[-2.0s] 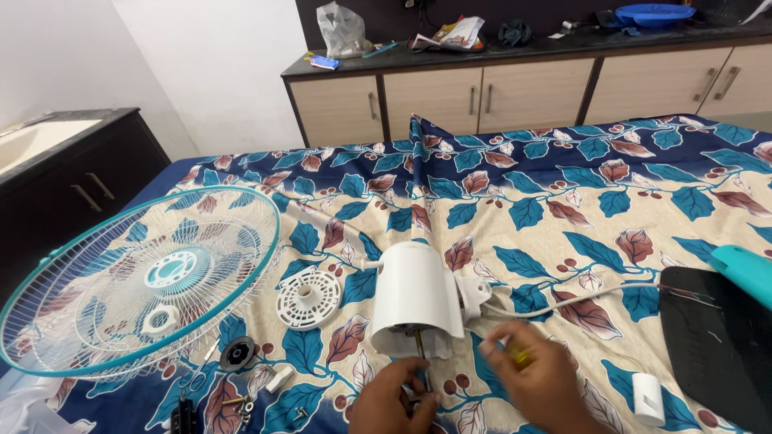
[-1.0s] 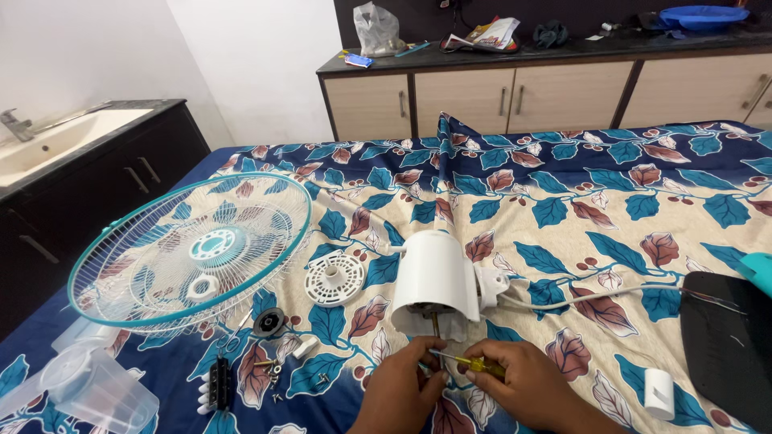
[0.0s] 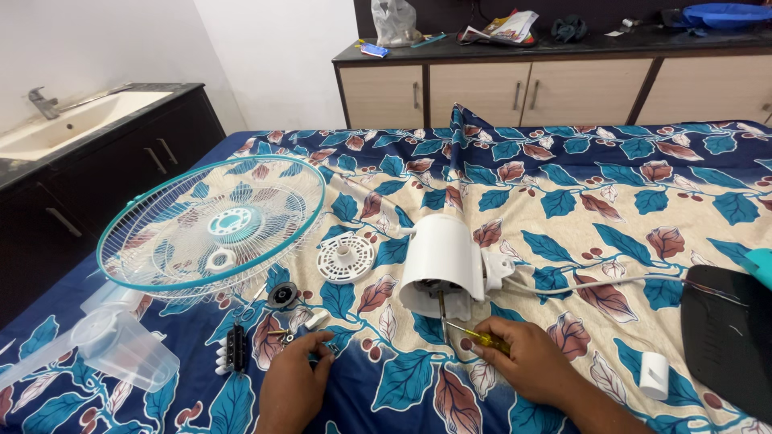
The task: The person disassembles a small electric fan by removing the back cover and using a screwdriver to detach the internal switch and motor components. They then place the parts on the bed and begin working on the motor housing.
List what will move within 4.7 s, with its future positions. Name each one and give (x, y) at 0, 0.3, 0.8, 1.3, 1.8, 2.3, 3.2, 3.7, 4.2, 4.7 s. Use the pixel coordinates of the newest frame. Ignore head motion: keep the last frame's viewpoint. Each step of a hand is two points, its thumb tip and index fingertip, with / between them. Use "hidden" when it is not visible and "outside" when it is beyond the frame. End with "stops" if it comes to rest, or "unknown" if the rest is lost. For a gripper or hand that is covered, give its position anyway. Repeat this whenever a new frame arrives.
yellow-handled screwdriver: (482, 339) (485, 341) (486, 331) (501, 337) (477, 345) (455, 332) (467, 386) (475, 393) stops
left hand: (331, 359)/(331, 336) (330, 352)/(328, 332) (372, 332)/(360, 315) (414, 291)/(384, 261) (424, 299)/(401, 267) (425, 298)/(405, 265) stops
right hand: (476, 350)/(475, 339) (477, 350)/(474, 339) (476, 341)/(483, 338) (477, 339)/(508, 357) (458, 349)/(474, 352) (442, 334)/(450, 337) (456, 375)/(476, 357) (452, 329)/(448, 330) (451, 335)/(448, 335) (452, 337)/(442, 333)

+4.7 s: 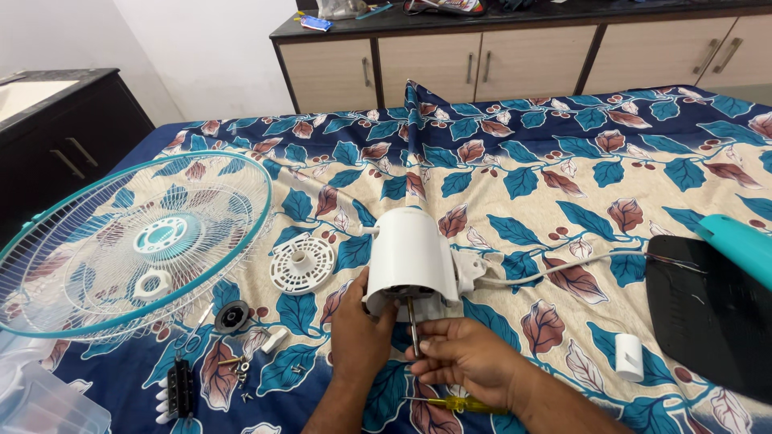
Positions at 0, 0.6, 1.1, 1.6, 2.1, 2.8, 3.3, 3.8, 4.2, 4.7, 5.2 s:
left hand: (394, 304)/(369, 268) (405, 309)/(375, 266) (407, 309)/(374, 267) (408, 309)/(374, 267) (410, 312)/(372, 266) (403, 308)/(370, 267) (403, 304)/(372, 267) (387, 309)/(351, 286) (394, 320)/(394, 328) (409, 325)/(414, 336) (408, 329)/(411, 338)

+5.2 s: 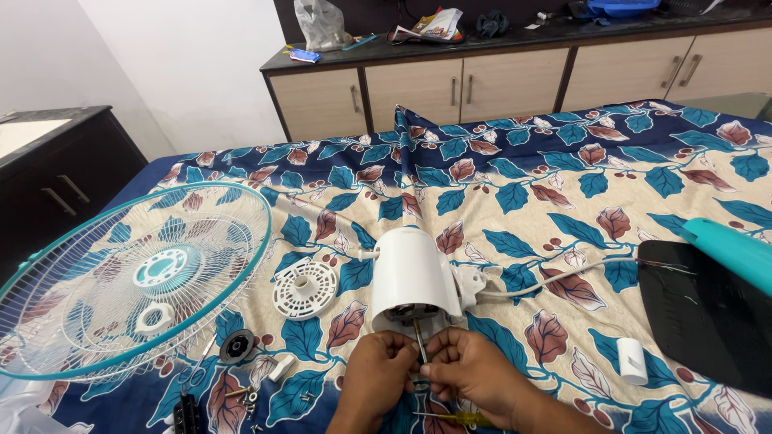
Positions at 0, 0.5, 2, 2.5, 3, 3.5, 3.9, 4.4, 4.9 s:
left hand: (415, 346)/(419, 355) (411, 344)/(421, 356) (414, 345)/(420, 355) (413, 341)/(423, 356) (408, 342)/(419, 356) (412, 346)/(419, 357) (412, 346)/(416, 359) (412, 343)/(417, 356) (386, 321)/(376, 324)

